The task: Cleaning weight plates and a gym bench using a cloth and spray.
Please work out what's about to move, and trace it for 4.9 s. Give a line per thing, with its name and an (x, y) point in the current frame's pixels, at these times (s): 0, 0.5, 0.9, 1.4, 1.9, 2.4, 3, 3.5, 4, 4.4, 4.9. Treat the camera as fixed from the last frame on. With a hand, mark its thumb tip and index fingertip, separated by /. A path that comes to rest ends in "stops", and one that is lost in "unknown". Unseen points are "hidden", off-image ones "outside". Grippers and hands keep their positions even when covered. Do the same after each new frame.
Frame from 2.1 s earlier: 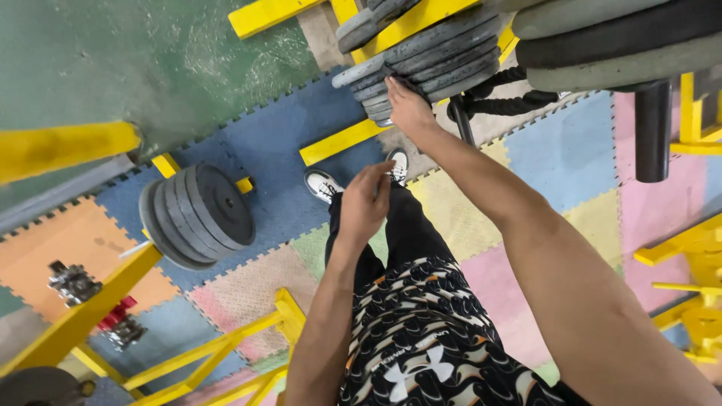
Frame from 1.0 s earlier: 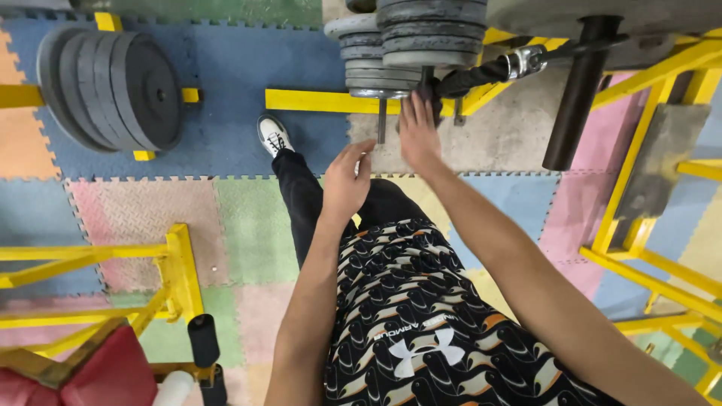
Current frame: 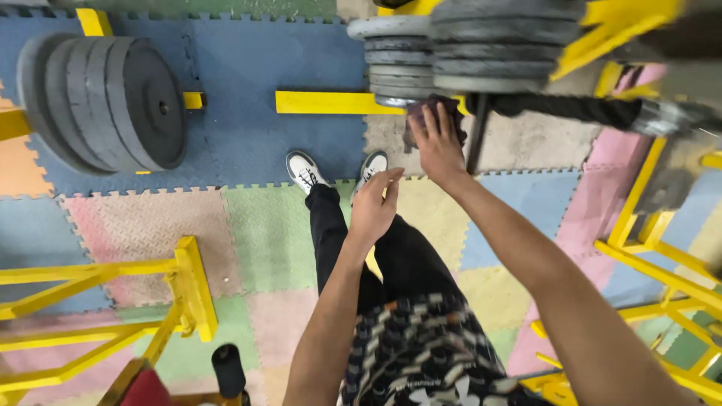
dark purple and yellow cloth: (434, 117) (388, 83) (391, 81) (376, 77) (449, 73) (381, 84) (382, 115) (391, 116) (403, 129) (415, 133) (404, 117)
left hand: (395, 183)/(400, 169) (359, 136)/(361, 128) (357, 122)/(358, 114) (353, 126)/(353, 119) (358, 125)/(359, 117) (365, 126)/(366, 120) (362, 130)/(362, 125) (365, 132)/(366, 125) (373, 132)/(373, 125) (376, 130)/(377, 124) (378, 125)/(378, 117)
right hand: (424, 145)/(413, 117) (366, 100)/(368, 83) (373, 100)/(375, 87) (363, 95)/(367, 83) (443, 69)/(459, 65) (371, 106)/(366, 92) (403, 112)/(396, 105) (412, 113)/(400, 100) (407, 116)/(425, 110) (416, 114)/(414, 114) (399, 117)/(407, 104)

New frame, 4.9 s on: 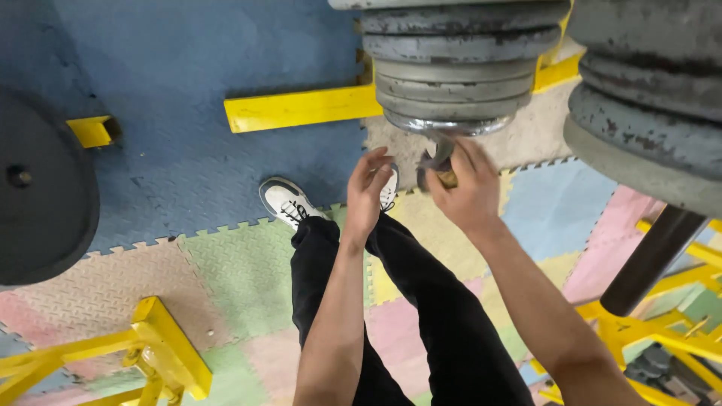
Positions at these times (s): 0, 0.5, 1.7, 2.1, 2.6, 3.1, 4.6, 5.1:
dark purple and yellow cloth: (440, 167) (378, 39) outside outside outside outside hidden hidden
left hand: (387, 168)/(385, 150) (352, 177)/(346, 151) (300, 185)/(300, 154) (308, 120)/(307, 100) (225, 58)/(232, 45) outside unknown
right hand: (430, 167)/(445, 141) (343, 82)/(348, 51) outside outside outside outside unknown

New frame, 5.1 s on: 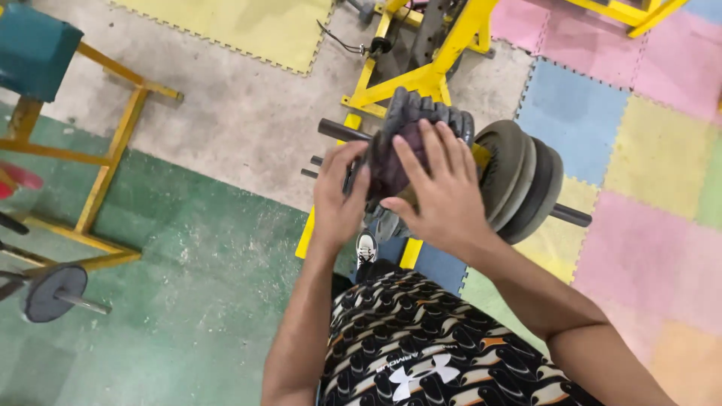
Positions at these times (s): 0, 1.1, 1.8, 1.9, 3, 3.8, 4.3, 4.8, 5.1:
dark purple and yellow cloth: (404, 158) (377, 179) (419, 71) (415, 76) (408, 79) (372, 188) (400, 82) (374, 131) (364, 139)
left hand: (363, 167)/(362, 145) (349, 126)/(380, 40) (358, 117)/(387, 48) (358, 114)/(389, 50) (401, 59)/(411, 82) (346, 124)/(367, 94) (351, 80)/(369, 52) (346, 61)/(369, 63) (328, 43)/(368, 65)
right hand: (385, 197)/(401, 137) (346, 188)/(372, 168) (386, 68)/(419, 62) (389, 79)/(422, 72) (349, 83)/(398, 57) (342, 190)/(358, 174) (355, 81)/(376, 48) (329, 131)/(340, 111) (322, 144)/(344, 120)

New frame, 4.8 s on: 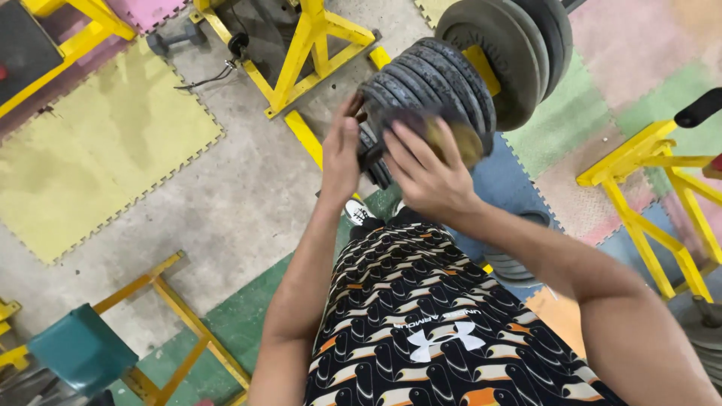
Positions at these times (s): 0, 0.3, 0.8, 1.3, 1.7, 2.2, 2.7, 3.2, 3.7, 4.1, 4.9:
dark purple and yellow cloth: (431, 135) (422, 147) (416, 171) (431, 169) (434, 154) (390, 64) (367, 86) (373, 140) (366, 140) (358, 160) (380, 204)
left hand: (353, 117)/(354, 94) (329, 122)/(349, 94) (348, 129)/(355, 95) (346, 131)/(353, 96) (352, 139)/(351, 99) (335, 141)/(330, 99) (274, 144)/(305, 107) (274, 152)/(312, 128) (277, 159)/(309, 135) (309, 187)/(327, 164) (335, 151)/(341, 155)
right hand: (399, 173)/(391, 152) (399, 184)/(391, 152) (400, 193)/(394, 171) (418, 197)/(410, 176) (432, 198)/(422, 176) (390, 130)/(382, 113) (355, 134)/(355, 112) (340, 153)/(333, 131) (315, 156)/(328, 157) (342, 187)/(350, 172) (384, 203)/(397, 195)

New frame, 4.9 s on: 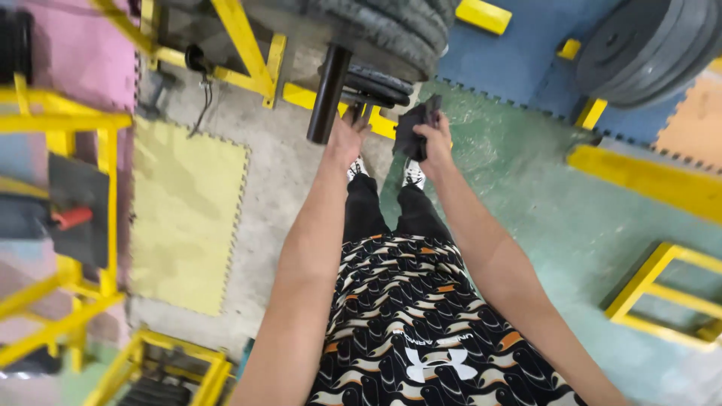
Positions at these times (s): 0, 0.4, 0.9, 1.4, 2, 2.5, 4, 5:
dark purple and yellow cloth: (414, 130) (407, 141) (411, 88) (414, 50) (409, 54) (413, 61) (426, 55) (400, 70)
left hand: (331, 104)/(344, 102) (327, 79)/(343, 74) (390, 99)/(361, 72) (405, 76)/(384, 42) (412, 87)/(391, 36) (418, 85)/(391, 35) (452, 105)/(441, 60) (365, 109)/(349, 91)
right hand: (417, 126)/(429, 105) (408, 141)/(423, 124) (415, 97)/(424, 69) (403, 65)/(419, 39) (397, 76)/(415, 56) (420, 55)/(408, 53) (439, 78)/(428, 62) (396, 80)/(409, 68)

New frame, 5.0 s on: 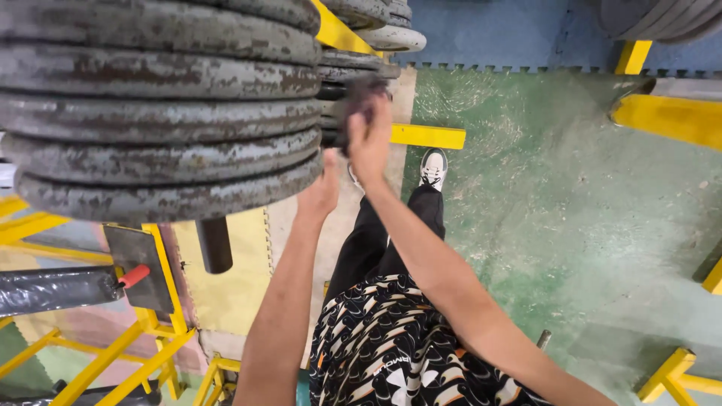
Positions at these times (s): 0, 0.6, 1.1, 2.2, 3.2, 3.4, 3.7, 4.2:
dark purple and yellow cloth: (361, 104) (368, 132) (287, 133) (262, 166) (293, 186) (296, 179) (315, 187) (319, 192)
left hand: (333, 156)/(315, 137) (289, 167)/(290, 151) (298, 198)/(292, 180) (289, 222)/(287, 206) (304, 221)/(302, 209) (304, 221)/(301, 208) (295, 223)/(297, 209) (298, 225)/(304, 213)
right hand: (357, 116)/(372, 97) (385, 158)/(360, 144) (301, 163)/(282, 156) (296, 184)/(269, 174) (296, 207)/(294, 188) (307, 203)/(290, 190) (313, 187)/(327, 170) (313, 190)/(326, 176)

